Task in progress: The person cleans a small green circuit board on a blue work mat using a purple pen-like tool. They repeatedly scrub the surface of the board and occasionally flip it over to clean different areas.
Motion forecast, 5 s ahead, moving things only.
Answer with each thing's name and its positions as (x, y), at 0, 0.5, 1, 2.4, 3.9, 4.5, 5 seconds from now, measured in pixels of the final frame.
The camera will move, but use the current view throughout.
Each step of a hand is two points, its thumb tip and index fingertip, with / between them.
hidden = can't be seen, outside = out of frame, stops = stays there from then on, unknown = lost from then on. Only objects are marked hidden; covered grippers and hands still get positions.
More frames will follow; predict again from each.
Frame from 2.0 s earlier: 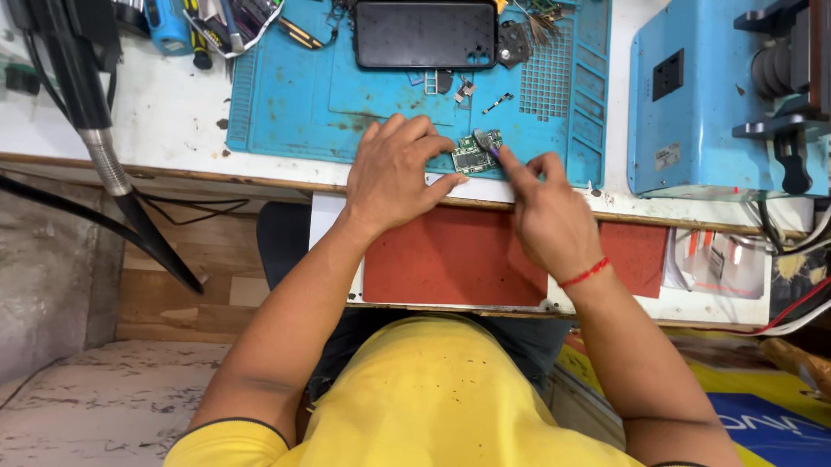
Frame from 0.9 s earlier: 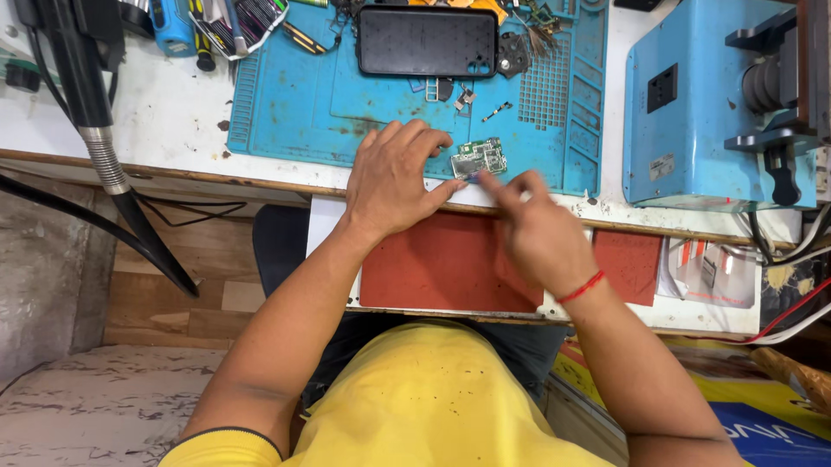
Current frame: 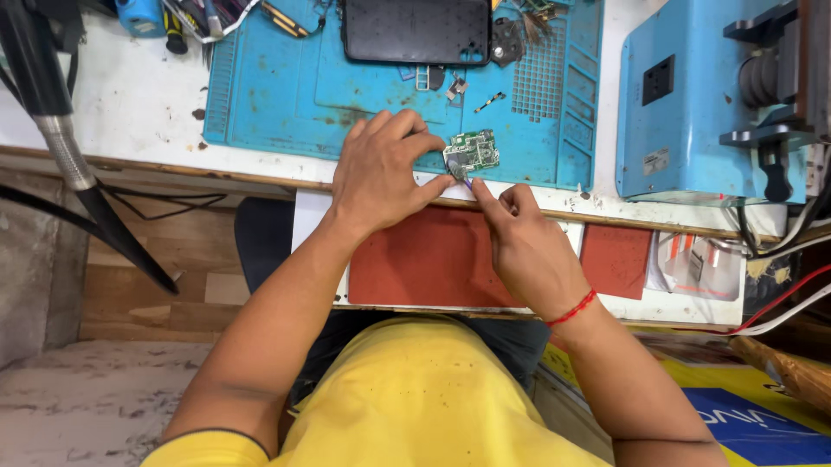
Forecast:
purple cleaning toothbrush: (466, 182) (458, 181) (501, 166) (494, 152) (467, 163) (498, 145) (496, 156)
right hand: (498, 211)/(475, 170) (494, 213)/(472, 176) (512, 216)/(498, 171) (513, 210)/(492, 166) (499, 196)/(476, 161) (510, 199)/(492, 160) (511, 207)/(493, 166)

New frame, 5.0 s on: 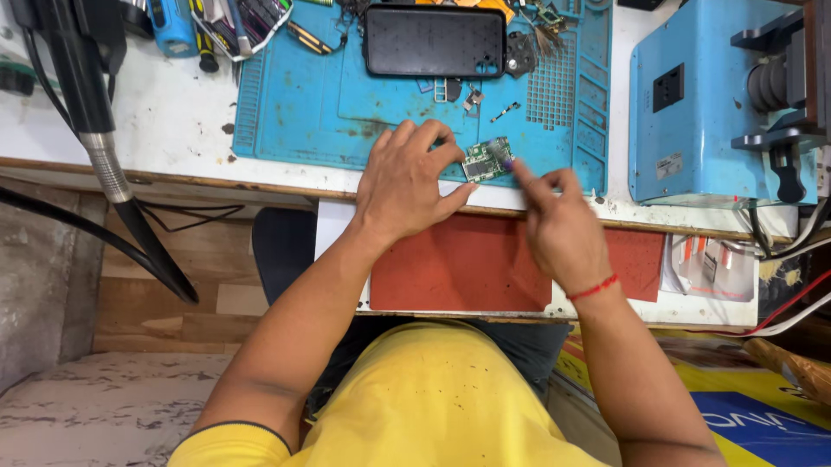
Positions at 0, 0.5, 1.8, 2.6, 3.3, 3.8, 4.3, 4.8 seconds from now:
purple cleaning toothbrush: (508, 163) (504, 170) (528, 192) (471, 277) (476, 216) (488, 195) (508, 169) (484, 180)
right hand: (522, 213)/(505, 173) (528, 211)/(506, 176) (531, 223)/(523, 187) (488, 283)/(460, 251) (506, 260)/(482, 218) (519, 247)/(493, 200) (519, 226)/(505, 181) (506, 232)/(490, 189)

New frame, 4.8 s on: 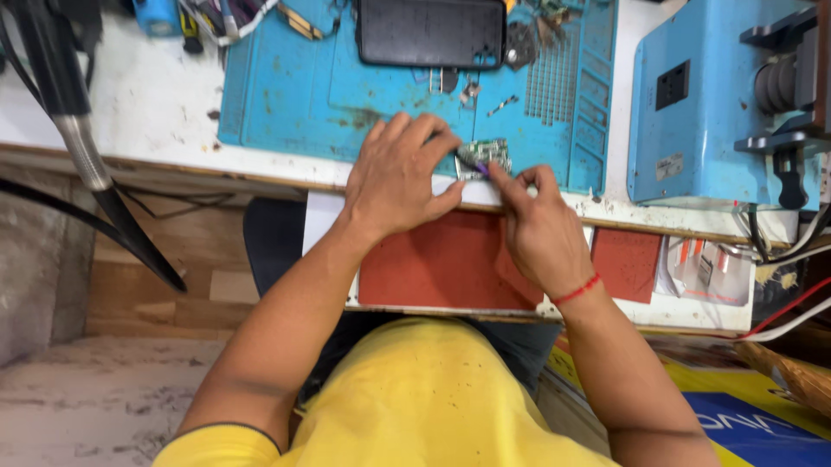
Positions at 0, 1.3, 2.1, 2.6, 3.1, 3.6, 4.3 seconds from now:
purple cleaning toothbrush: (482, 167) (482, 172) (509, 144) (503, 152) (492, 160) (494, 165) (486, 156)
left hand: (460, 187)/(455, 148) (465, 184)/(454, 151) (467, 180)/(458, 148) (465, 180)/(458, 148) (516, 443)/(506, 356) (481, 329)/(464, 272) outside/(570, 430)
right hand: (503, 222)/(487, 177) (508, 224)/(487, 182) (524, 203)/(507, 157) (522, 197)/(503, 154) (515, 210)/(500, 169) (514, 207)/(498, 166) (506, 203)/(494, 161)

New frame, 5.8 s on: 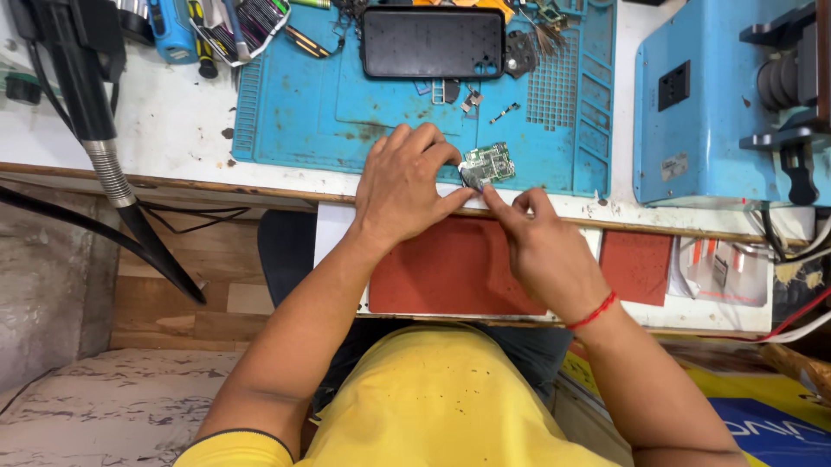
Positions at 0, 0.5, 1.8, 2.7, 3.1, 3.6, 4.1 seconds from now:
small green circuit board: (487, 165) (484, 165) (474, 161) (476, 161) (476, 168) (475, 158) (472, 155)
purple cleaning toothbrush: (479, 185) (481, 185) (501, 149) (505, 153) (480, 184) (490, 170) (496, 146)
right hand: (523, 220)/(492, 179) (517, 216)/(492, 172) (521, 212)/(496, 168) (523, 221)/(503, 174) (509, 206)/(489, 168) (509, 210)/(492, 175) (515, 204)/(488, 164)

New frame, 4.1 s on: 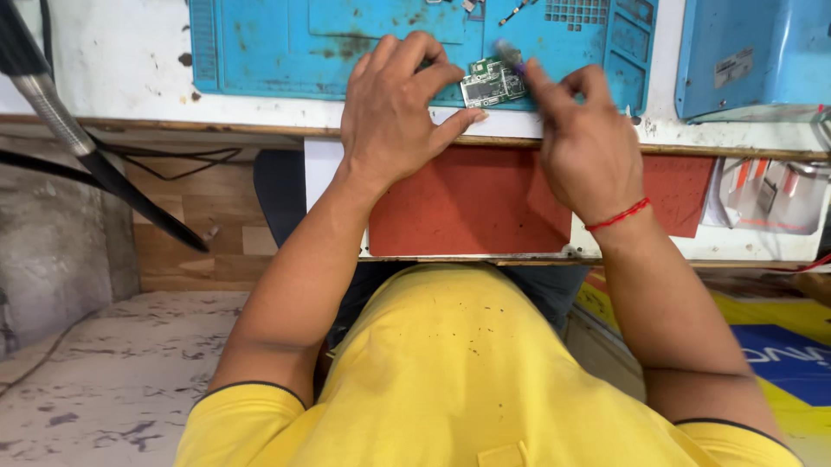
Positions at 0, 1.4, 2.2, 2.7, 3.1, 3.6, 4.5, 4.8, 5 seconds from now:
small green circuit board: (491, 82) (491, 86) (489, 84) (496, 89) (491, 95) (493, 95) (493, 101) (489, 86) (490, 89)
purple cleaning toothbrush: (519, 67) (515, 75) (514, 90) (519, 105) (525, 77) (511, 100) (515, 111) (509, 82) (519, 72)
right hand: (542, 139)/(510, 92) (547, 144)/(514, 104) (534, 148)/(513, 97) (542, 162)/(527, 111) (534, 142)/(517, 95) (527, 145)/(513, 103) (531, 172)/(512, 119) (541, 144)/(511, 91) (537, 143)/(513, 94)

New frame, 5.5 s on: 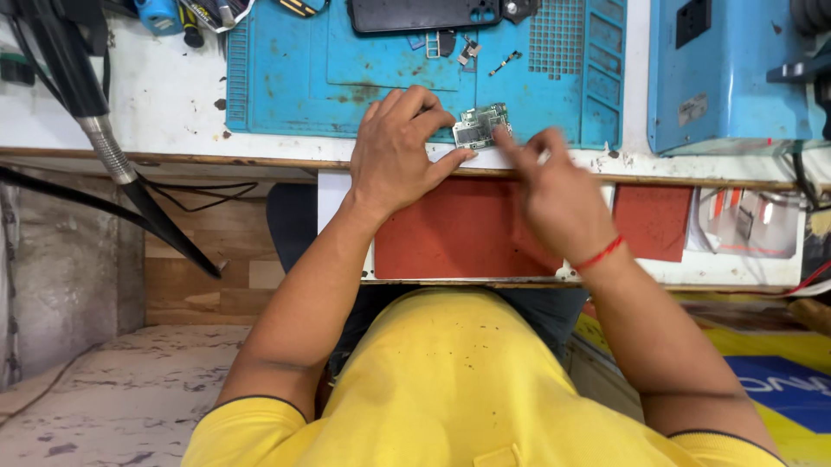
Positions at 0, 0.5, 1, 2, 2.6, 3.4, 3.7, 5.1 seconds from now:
purple cleaning toothbrush: (495, 131) (475, 129) (482, 147) (494, 98) (489, 100) (479, 153) (483, 141) (471, 147)
left hand: (470, 156)/(450, 125) (467, 163)/(447, 130) (466, 152)/(449, 118) (464, 153)/(446, 110) (464, 152)/(445, 108) (468, 154)/(449, 120) stops
right hand: (530, 167)/(502, 125) (514, 184)/(487, 142) (528, 183)/(499, 140) (527, 131)/(489, 108) (534, 144)/(487, 119) (512, 187)/(493, 144) (509, 174)/(495, 131) (497, 190)/(480, 147)

